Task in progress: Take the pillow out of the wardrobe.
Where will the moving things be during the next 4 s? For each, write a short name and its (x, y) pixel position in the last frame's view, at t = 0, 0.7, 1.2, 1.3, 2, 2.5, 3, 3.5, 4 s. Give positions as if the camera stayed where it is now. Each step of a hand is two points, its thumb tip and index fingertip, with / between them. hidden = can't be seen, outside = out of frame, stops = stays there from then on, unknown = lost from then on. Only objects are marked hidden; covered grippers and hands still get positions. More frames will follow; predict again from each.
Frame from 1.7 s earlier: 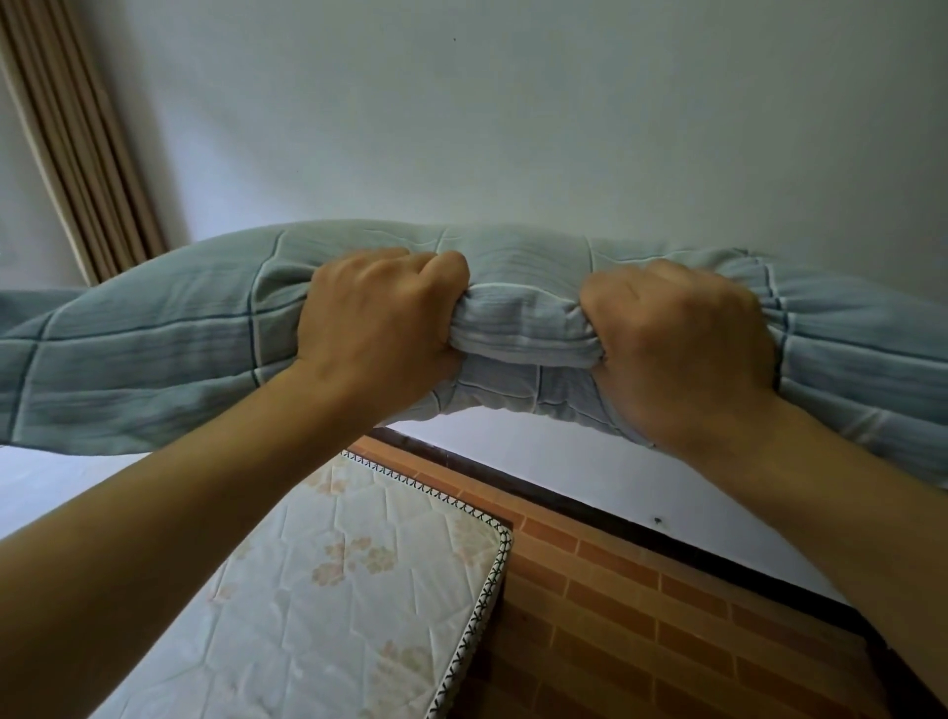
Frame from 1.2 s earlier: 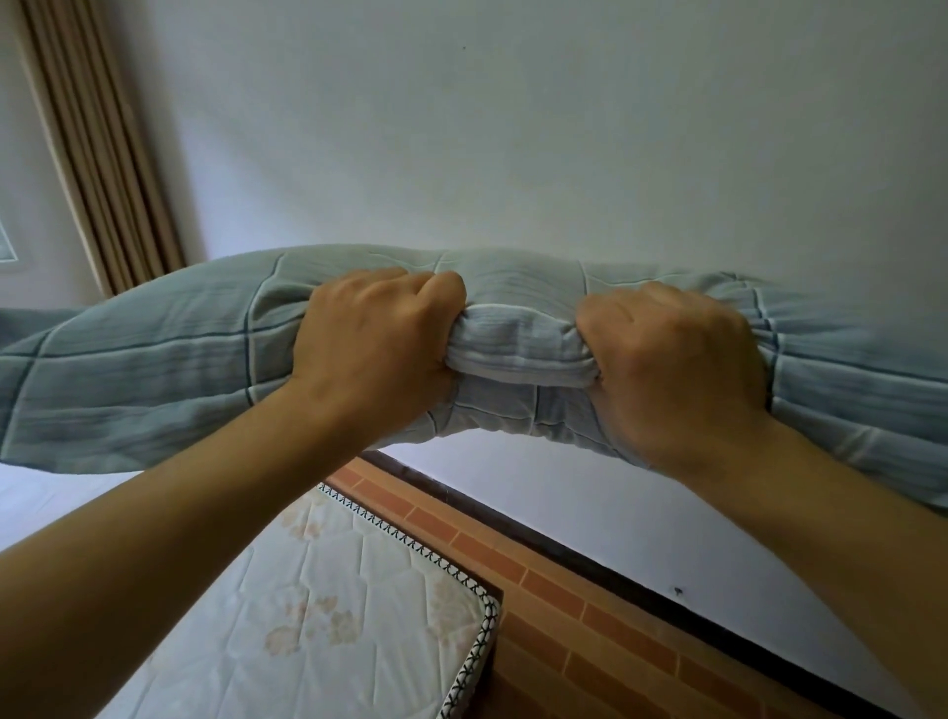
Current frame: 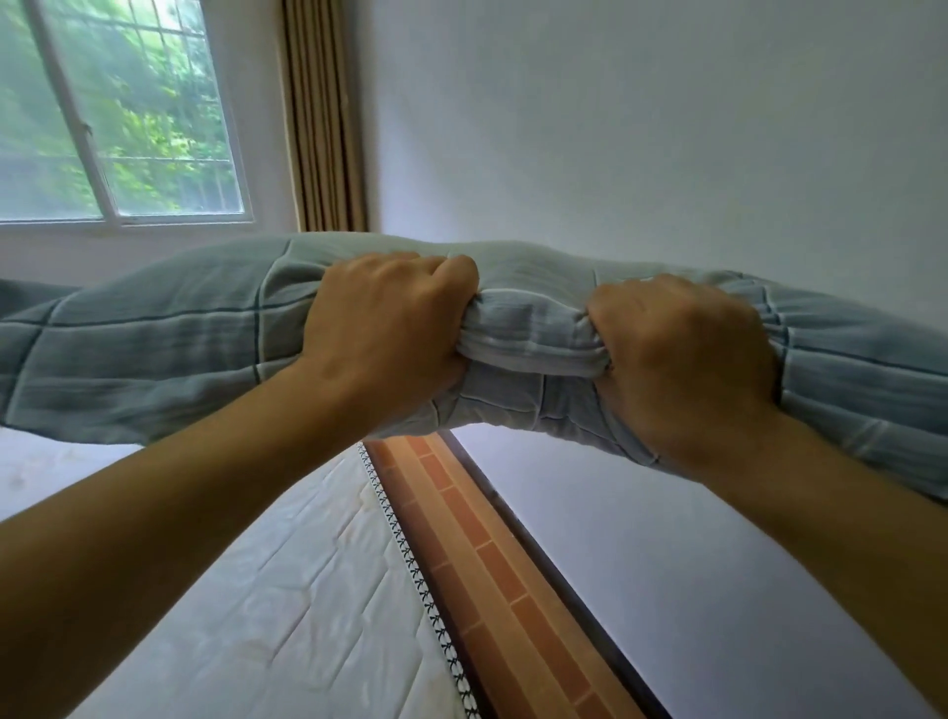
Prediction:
blue checked pillow: (521, 335) (549, 266) (549, 262) (535, 260) (465, 245) (396, 240) (349, 229) (292, 235) (266, 241)
left hand: (461, 321)/(441, 301) (505, 267)/(496, 246) (513, 258)/(508, 244) (500, 257)/(495, 246) (445, 238)/(436, 235) (375, 238)/(366, 231) (324, 228)/(322, 225) (270, 236)/(270, 230) (251, 240)/(251, 236)
right hand: (613, 325)/(621, 325) (597, 247)/(606, 250) (578, 240)/(589, 243) (561, 240)/(572, 243) (483, 226)/(491, 227) (413, 226)/(419, 224) (361, 211)/(362, 215) (294, 220)/(302, 220) (264, 226)/(268, 226)

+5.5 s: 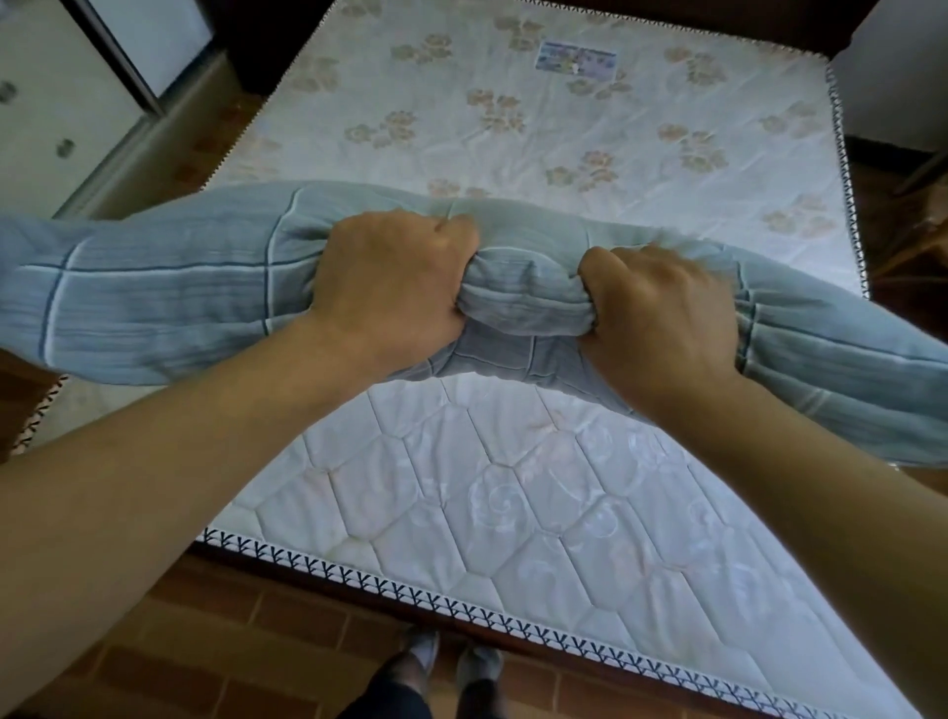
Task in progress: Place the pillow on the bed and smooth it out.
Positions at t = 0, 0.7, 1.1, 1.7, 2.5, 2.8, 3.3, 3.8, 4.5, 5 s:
blue checked pillow: (515, 293) (485, 350) (484, 393) (480, 431) (471, 456) (474, 455) (474, 455) (474, 455) (478, 445) (483, 437)
left hand: (450, 282)/(438, 260) (427, 364)/(433, 352) (436, 418)/(443, 409) (454, 489)/(453, 460) (466, 504)/(442, 492) (454, 503)/(433, 482) (437, 500)/(427, 465) (459, 464)/(455, 396) (456, 417)/(462, 403) (450, 411)/(452, 400)
right hand: (615, 302)/(615, 301) (550, 362)/(543, 362) (536, 416)/(529, 410) (515, 483)/(519, 457) (477, 487)/(496, 481) (485, 490)/(503, 485) (483, 480)/(507, 480) (498, 473)/(531, 539) (521, 479)/(519, 502) (534, 490)/(534, 492)

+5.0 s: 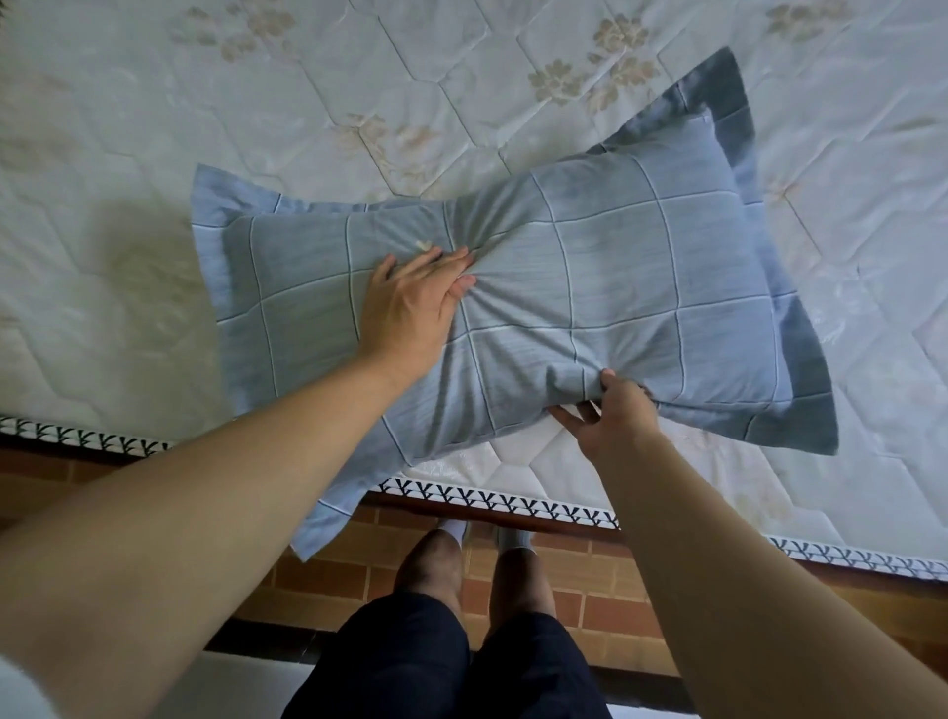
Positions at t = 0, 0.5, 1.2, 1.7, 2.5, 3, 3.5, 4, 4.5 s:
blue checked pillow: (512, 305) (515, 311) (535, 330) (534, 372) (525, 375) stops
left hand: (462, 273)/(464, 256) (481, 255)/(486, 237) (503, 288)/(513, 266) (512, 344)/(522, 317) (521, 426)/(494, 311) (507, 421)/(480, 321) (487, 417)/(450, 319) (464, 432)/(422, 348) (496, 461)/(450, 340)
right hand: (587, 368)/(587, 372) (589, 387)/(594, 388) (586, 433)/(592, 429) (592, 477)/(593, 476) (583, 393)/(655, 349) (527, 381)/(584, 330) (547, 389)/(611, 327) (553, 412)/(618, 355) (555, 441)/(646, 358)

